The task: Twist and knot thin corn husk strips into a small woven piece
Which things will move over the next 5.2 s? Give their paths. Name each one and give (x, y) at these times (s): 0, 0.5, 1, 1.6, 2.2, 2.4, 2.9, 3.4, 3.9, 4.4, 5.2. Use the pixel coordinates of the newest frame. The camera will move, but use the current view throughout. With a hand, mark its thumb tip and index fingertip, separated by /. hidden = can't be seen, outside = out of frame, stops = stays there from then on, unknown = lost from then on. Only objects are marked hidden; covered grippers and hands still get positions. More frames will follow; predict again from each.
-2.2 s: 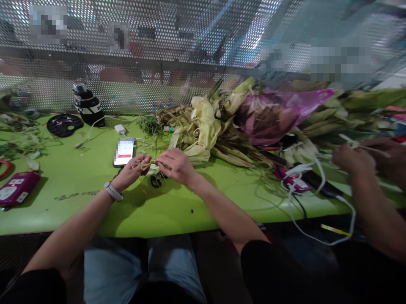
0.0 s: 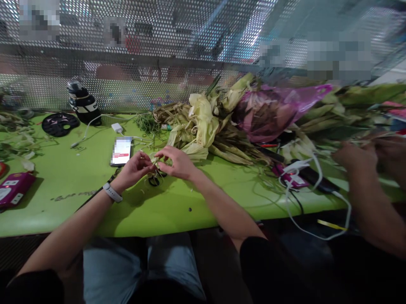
knotted corn husk strips: (154, 164) (153, 165) (154, 164) (153, 167) (153, 156) (155, 160) (165, 145) (163, 152) (156, 149) (162, 156) (160, 160)
left hand: (155, 169)/(149, 162) (154, 170)/(149, 163) (155, 167)/(149, 161) (152, 165)/(153, 166) (148, 164)/(150, 159) (158, 179)/(161, 177) (160, 157)/(160, 150) (152, 147)/(152, 147) (144, 146)/(144, 150) (139, 149)/(151, 169) (160, 161)/(159, 165)
right hand: (158, 165)/(155, 158) (155, 163)/(152, 162) (155, 160)/(155, 161) (154, 161)/(156, 162) (159, 147)/(159, 162) (156, 151)/(157, 153) (169, 137)/(171, 138) (172, 136)/(173, 141) (173, 134)/(174, 137) (177, 133)/(175, 136) (173, 141)/(168, 154)

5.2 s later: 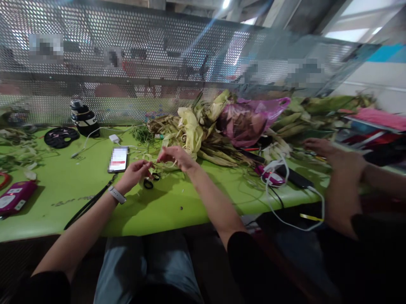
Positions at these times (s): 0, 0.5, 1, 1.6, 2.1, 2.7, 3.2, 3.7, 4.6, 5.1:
knotted corn husk strips: (153, 164) (148, 165) (149, 165) (144, 167) (145, 169) (146, 165) (151, 165) (151, 164) (139, 171) (147, 167)
left hand: (153, 165)/(153, 169) (146, 162)/(146, 163) (148, 161)/(147, 166) (142, 157)/(142, 158) (146, 160)/(144, 163) (145, 157)/(141, 165) (151, 164)/(147, 167) (149, 163)/(152, 162) (142, 158)/(143, 158) (148, 162)/(149, 162)
right hand: (163, 147)/(160, 159) (150, 166)/(154, 159) (148, 164)/(153, 166) (143, 168)/(149, 168) (146, 174)/(146, 174) (149, 166)/(152, 169) (151, 156)/(155, 163) (152, 156)/(154, 159) (143, 176)/(135, 175) (147, 167)/(144, 166)

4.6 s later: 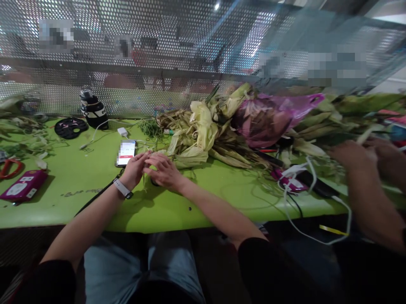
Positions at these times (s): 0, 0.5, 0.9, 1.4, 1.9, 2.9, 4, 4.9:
knotted corn husk strips: (147, 166) (155, 163) (161, 159) (162, 159) (159, 160) (162, 165) (159, 165) (158, 169)
left hand: (151, 153)/(151, 153) (157, 157)/(158, 157) (163, 163)/(163, 163) (162, 161)/(163, 162) (158, 158)/(155, 159) (162, 169)/(161, 170) (162, 167)/(157, 166) (158, 170)/(156, 168)
right hand: (151, 172)/(143, 170) (156, 163)/(152, 161) (163, 153)/(164, 154) (163, 152)/(165, 153) (159, 154)/(163, 160) (161, 157)/(164, 159) (159, 166)/(162, 162) (157, 171)/(164, 172)

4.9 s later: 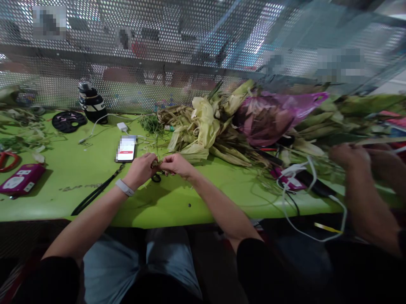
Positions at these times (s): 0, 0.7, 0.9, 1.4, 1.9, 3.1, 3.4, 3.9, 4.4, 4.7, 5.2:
knotted corn husk strips: (158, 165) (162, 165) (161, 163) (163, 163) (159, 163) (166, 155) (161, 160) (161, 162) (159, 161) (159, 161) (165, 167)
left hand: (158, 167)/(156, 164) (162, 170)/(160, 166) (158, 164)/(162, 164) (159, 160)/(162, 164) (156, 157)/(160, 151) (138, 146)/(145, 142) (160, 159)/(160, 160) (158, 156)/(157, 162) (154, 157)/(158, 155) (158, 156)/(163, 154) (165, 164)/(166, 170)
right hand: (157, 167)/(164, 169) (156, 164)/(164, 163) (158, 159)/(166, 158) (159, 158)/(166, 157) (158, 164)/(160, 159) (167, 155)/(171, 150) (159, 164)/(161, 158) (163, 160)/(161, 154) (164, 162)/(163, 157) (163, 163)/(161, 154) (163, 156)/(161, 156)

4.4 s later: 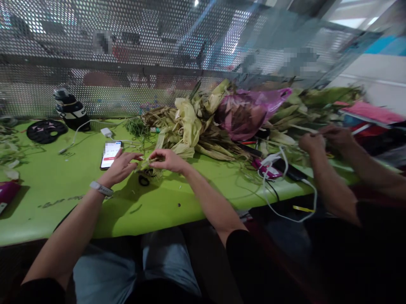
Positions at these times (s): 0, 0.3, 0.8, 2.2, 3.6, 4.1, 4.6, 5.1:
left hand: (140, 162)/(144, 159) (143, 161)/(149, 158) (151, 168)/(153, 173) (140, 156)/(138, 161) (146, 159)/(147, 165) (143, 158)/(144, 165) (148, 159)/(146, 163) (149, 162)/(148, 169)
right hand: (150, 166)/(149, 161) (150, 167)/(147, 158) (148, 161)/(146, 160) (153, 157)/(150, 155) (154, 149)/(148, 158) (152, 147)/(151, 154) (146, 154)/(143, 152) (146, 154)/(149, 162)

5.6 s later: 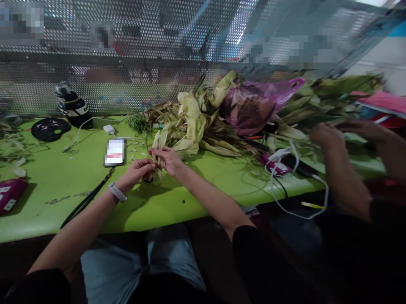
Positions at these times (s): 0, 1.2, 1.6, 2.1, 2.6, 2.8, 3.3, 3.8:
knotted corn husk strips: (156, 164) (148, 164) (148, 162) (150, 159) (152, 158) (149, 161) (140, 160) (144, 158)
left hand: (157, 166)/(156, 171) (145, 159)/(144, 160) (149, 159)/(146, 157) (150, 157)/(147, 157) (150, 159)/(150, 159) (145, 153)/(150, 158) (140, 149)/(142, 148) (144, 153)/(144, 151)
right hand: (150, 151)/(153, 149) (151, 160)/(153, 163) (152, 165)/(152, 162) (155, 154)/(151, 154) (156, 151)/(152, 149) (154, 154)/(149, 151) (141, 172)/(148, 172) (145, 166)/(148, 168)

